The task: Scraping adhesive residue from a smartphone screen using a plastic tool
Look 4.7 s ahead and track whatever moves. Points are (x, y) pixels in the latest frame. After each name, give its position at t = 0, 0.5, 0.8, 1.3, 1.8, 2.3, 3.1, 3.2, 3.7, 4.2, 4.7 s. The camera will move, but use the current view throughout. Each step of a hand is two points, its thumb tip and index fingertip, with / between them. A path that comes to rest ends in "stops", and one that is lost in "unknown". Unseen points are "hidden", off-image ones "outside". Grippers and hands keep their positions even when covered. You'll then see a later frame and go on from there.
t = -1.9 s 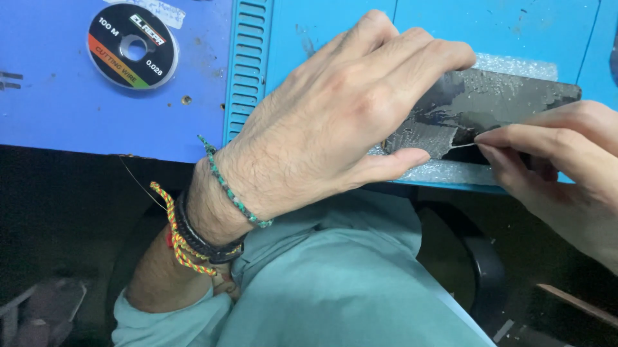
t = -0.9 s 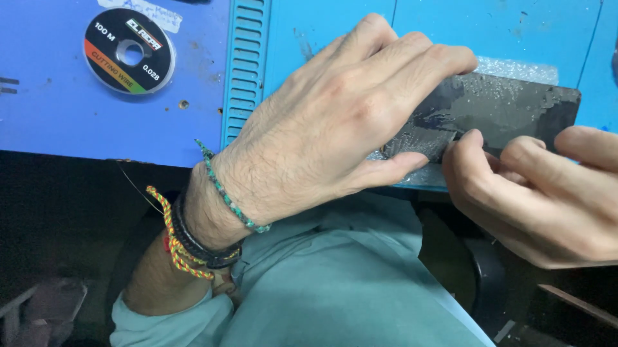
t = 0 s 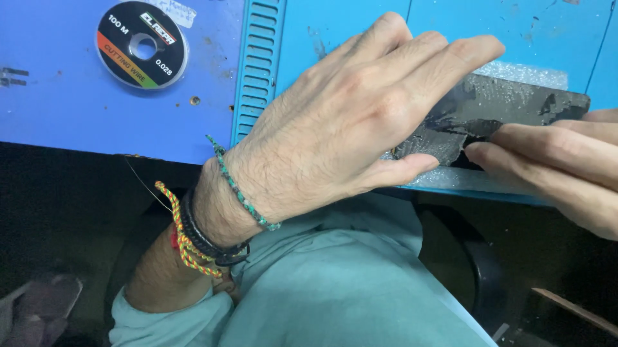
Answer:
black smartphone screen with adhesive residue: (490, 119) (495, 120) (496, 120) (498, 119) (493, 117) (497, 116) (495, 119) (498, 119) (504, 116) (503, 115) (492, 116)
right hand: (530, 177)/(471, 142) (476, 197)/(476, 132) (523, 152)/(466, 133) (488, 165)/(479, 140) (510, 175)/(482, 138) (533, 160)/(478, 127) (493, 156)/(483, 133) (490, 143)/(485, 128) (548, 142)/(481, 123) (492, 162)/(485, 144) (494, 148)/(490, 148)

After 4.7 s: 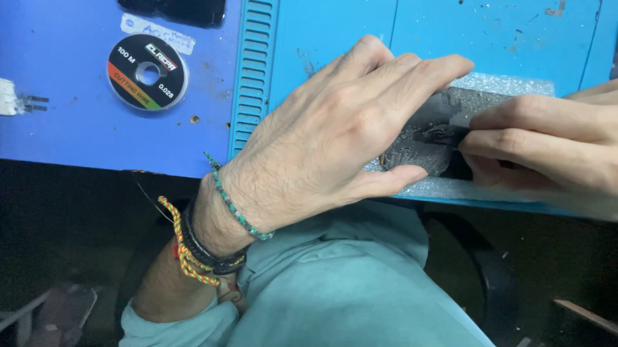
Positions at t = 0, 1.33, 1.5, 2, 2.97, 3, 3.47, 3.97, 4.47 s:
black smartphone screen with adhesive residue: (469, 128) (464, 128) (468, 128) (481, 135) (511, 132) (513, 131) (512, 130) (500, 128) (486, 124)
blue plastic scraper card: hidden hidden hidden (600, 172) (600, 172) (600, 172) (580, 179) (570, 200) (524, 146)
left hand: (419, 180)/(458, 68) (419, 177)/(459, 69) (420, 177)/(460, 68) (415, 177)/(457, 65) (436, 170)/(477, 62) (437, 170)/(477, 62) (437, 167)/(472, 65) (421, 168)/(473, 56) (416, 165)/(453, 64)
right hand: (479, 157)/(475, 157) (482, 162)/(471, 142) (487, 162)/(484, 136) (560, 175)/(567, 173) (612, 141)/outside (613, 140)/outside (587, 198)/(595, 166) (580, 202)/(588, 175) (524, 187)/(481, 159)

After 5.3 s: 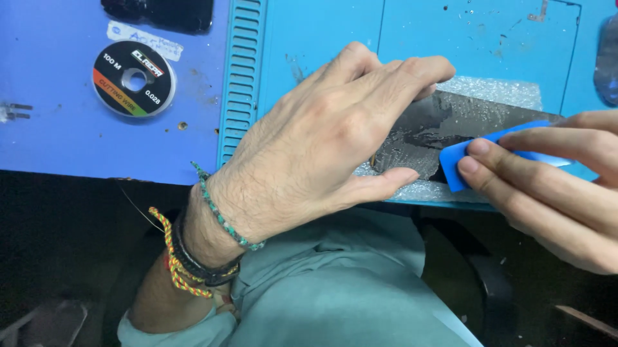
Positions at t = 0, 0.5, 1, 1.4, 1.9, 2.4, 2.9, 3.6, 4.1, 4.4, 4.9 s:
black smartphone screen with adhesive residue: (464, 134) (465, 133) (466, 131) (467, 130) (463, 128) (462, 128) (466, 133) (466, 137) (469, 142) stops
left hand: (409, 175)/(438, 82) (410, 177)/(439, 80) (408, 173)/(437, 81) (409, 171)/(440, 79) (411, 173)/(438, 77) (410, 175)/(438, 80) (410, 179)/(437, 85) (412, 180)/(440, 87) (414, 187)/(443, 91) (414, 186)/(446, 95) (414, 187)/(446, 97)
right hand: (503, 189)/(460, 160) (502, 201)/(457, 157) (493, 183)/(454, 140) (450, 104)/(423, 71) (494, 199)/(454, 148) (499, 191)/(458, 153) (492, 193)/(453, 164) (499, 195)/(459, 167) (503, 195)/(460, 165) (493, 193)/(463, 167) (491, 195)/(463, 165)

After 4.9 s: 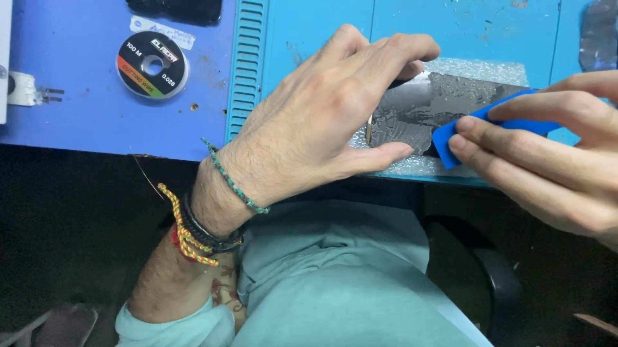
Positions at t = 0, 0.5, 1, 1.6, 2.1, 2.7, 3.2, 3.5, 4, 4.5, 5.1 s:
black smartphone screen with adhesive residue: (457, 112) (459, 112) (457, 113) (455, 115) (456, 116) (458, 116) (454, 170) (459, 175) (490, 128) (511, 102) (514, 97)
blue plastic scraper card: (494, 123) (495, 127) (491, 129) (495, 131) (501, 133) (492, 136) (475, 199) (486, 202) (533, 148) (555, 118) (561, 94)
left hand: (408, 159)/(429, 63) (409, 159)/(430, 62) (408, 159)/(428, 63) (407, 163)/(425, 65) (409, 162)/(426, 64) (410, 161)/(426, 64) (405, 203)/(422, 118) (405, 211)/(419, 127) (420, 171)/(445, 71) (431, 149)/(473, 37) (438, 143)/(480, 29)
right hand: (482, 162)/(454, 135) (484, 168)/(454, 137) (495, 166)/(453, 136) (499, 179)/(454, 141) (503, 173)/(455, 143) (484, 179)/(450, 145) (486, 235)/(450, 204) (469, 224)/(452, 210) (494, 184)/(476, 170) (516, 163)/(482, 143) (528, 152)/(509, 142)

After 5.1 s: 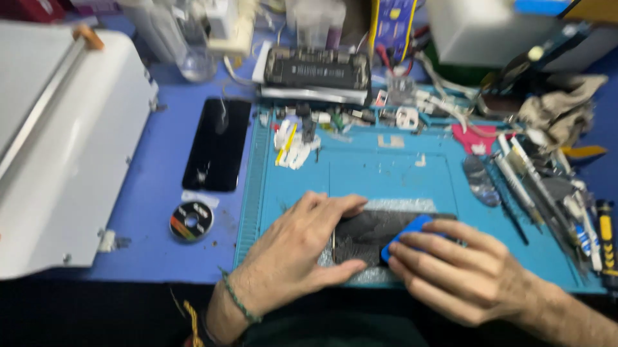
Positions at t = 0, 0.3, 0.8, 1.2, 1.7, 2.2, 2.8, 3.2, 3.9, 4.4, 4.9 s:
black smartphone screen with adhesive residue: (394, 236) (387, 211) (359, 237) (356, 242) (360, 244) stops
blue plastic scraper card: (411, 236) (406, 213) (389, 238) (385, 243) (389, 244) stops
left hand: (361, 267)/(363, 203) (358, 247)/(358, 182) (346, 270)/(335, 208) (347, 272)/(333, 214) (349, 271)/(335, 216) stops
right hand: (403, 272)/(395, 265) (402, 254)/(388, 240) (395, 279)/(370, 261) (393, 281)/(370, 267) (394, 280)/(375, 266) (391, 279)/(377, 267) (394, 282)/(378, 270) stops

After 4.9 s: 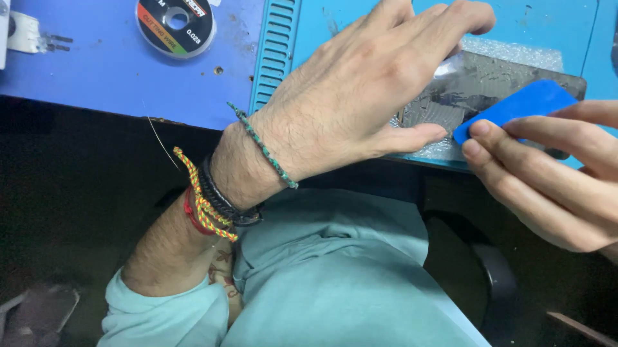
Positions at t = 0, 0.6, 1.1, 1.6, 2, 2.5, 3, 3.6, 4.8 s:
blue plastic scraper card: (516, 112) (519, 113) (516, 115) (514, 114) (513, 117) (512, 119) (507, 119) stops
left hand: (441, 138)/(475, 40) (441, 139)/(476, 38) (440, 137)/(479, 40) (441, 137)/(477, 39) (440, 138)/(475, 39) (438, 139)/(471, 39) (435, 130)/(476, 36) (429, 122)/(476, 34) (435, 128)/(478, 34)

